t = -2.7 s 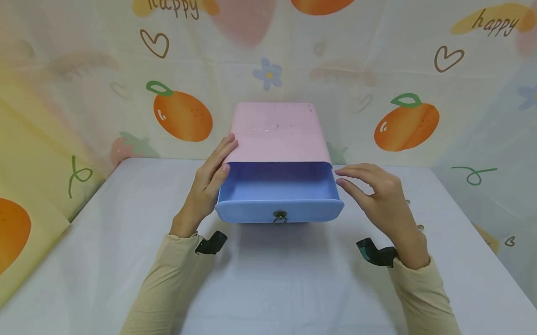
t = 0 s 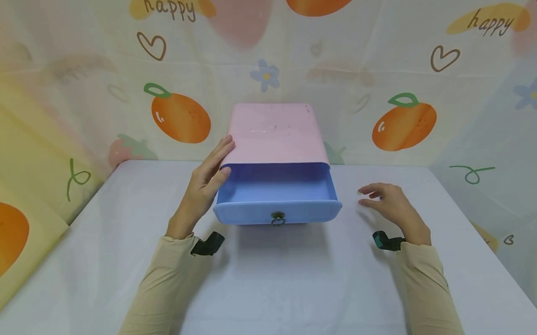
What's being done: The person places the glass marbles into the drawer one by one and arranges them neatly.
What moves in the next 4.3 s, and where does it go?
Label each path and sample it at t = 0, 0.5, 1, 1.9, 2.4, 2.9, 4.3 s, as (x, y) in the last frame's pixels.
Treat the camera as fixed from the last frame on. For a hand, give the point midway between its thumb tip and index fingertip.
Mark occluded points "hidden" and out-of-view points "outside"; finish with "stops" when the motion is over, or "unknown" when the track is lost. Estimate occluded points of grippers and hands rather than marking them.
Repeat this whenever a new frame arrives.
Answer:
brown glass marble: (365, 203) (365, 203) (365, 203) (363, 204) (362, 201) (362, 197) (358, 188)
right hand: (353, 197) (355, 202) (355, 204) (354, 208) (354, 203) (353, 199) (352, 189)

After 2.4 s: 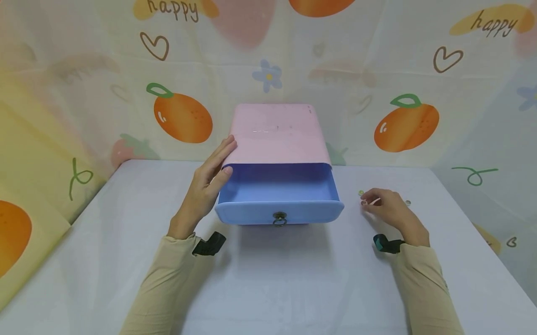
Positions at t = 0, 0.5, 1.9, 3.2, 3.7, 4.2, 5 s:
brown glass marble: (364, 202) (364, 198) (361, 189) (361, 176) (363, 174) (358, 173) (332, 175)
right hand: (355, 204) (355, 200) (354, 189) (354, 179) (356, 176) (354, 177) (327, 181)

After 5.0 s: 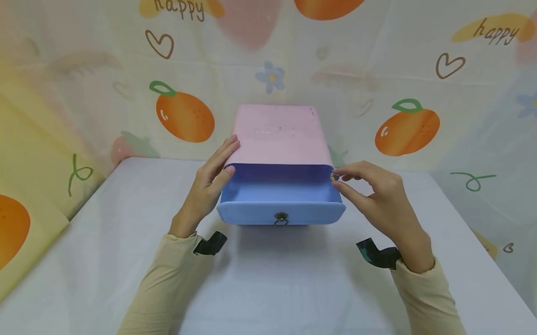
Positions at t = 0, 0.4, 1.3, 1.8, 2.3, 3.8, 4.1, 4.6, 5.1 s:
brown glass marble: (335, 177) (319, 173) (301, 180) (296, 187) (295, 193) hidden hidden hidden hidden
right hand: (329, 182) (314, 179) (296, 185) (293, 189) (293, 193) (325, 184) (330, 183) (344, 185) (351, 182)

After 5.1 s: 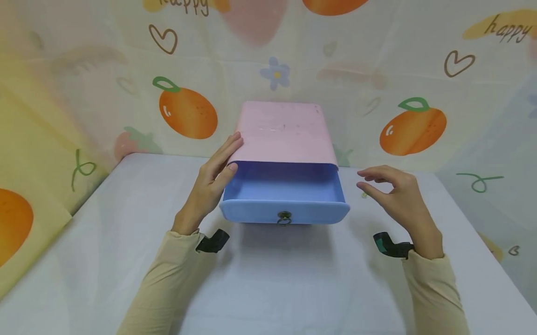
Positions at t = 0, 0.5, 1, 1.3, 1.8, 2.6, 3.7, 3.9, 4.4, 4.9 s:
right hand: (355, 181) (355, 182) (355, 186) (355, 188) (355, 192) (354, 197) (354, 200) stops

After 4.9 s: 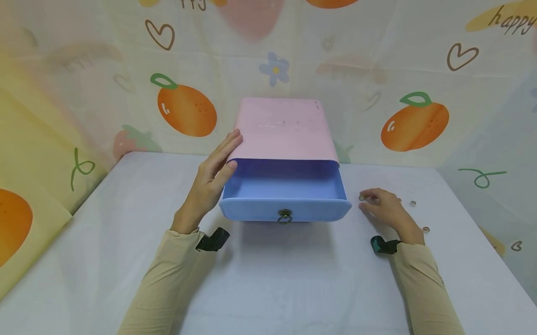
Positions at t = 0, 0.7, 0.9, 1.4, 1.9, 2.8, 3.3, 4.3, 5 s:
yellow-green glass marble: (362, 197) (362, 202) (362, 202) (363, 201) (364, 196) (366, 190) (367, 186) (363, 176) (362, 172)
right hand: (354, 199) (354, 203) (354, 204) (355, 202) (356, 198) (358, 191) (359, 187) (356, 178) (356, 174)

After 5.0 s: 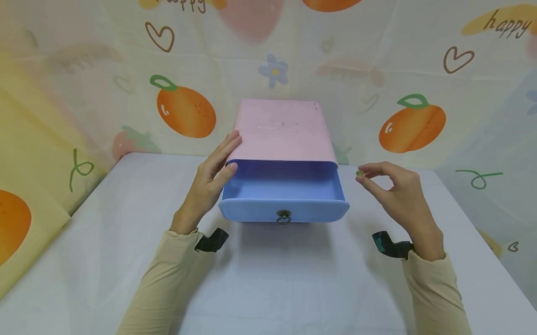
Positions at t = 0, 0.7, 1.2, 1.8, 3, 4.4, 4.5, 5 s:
yellow-green glass marble: (360, 173) (357, 173) (351, 176) (337, 184) (323, 179) (304, 184) stops
right hand: (354, 175) (351, 176) (345, 181) (332, 189) (318, 183) (299, 188) stops

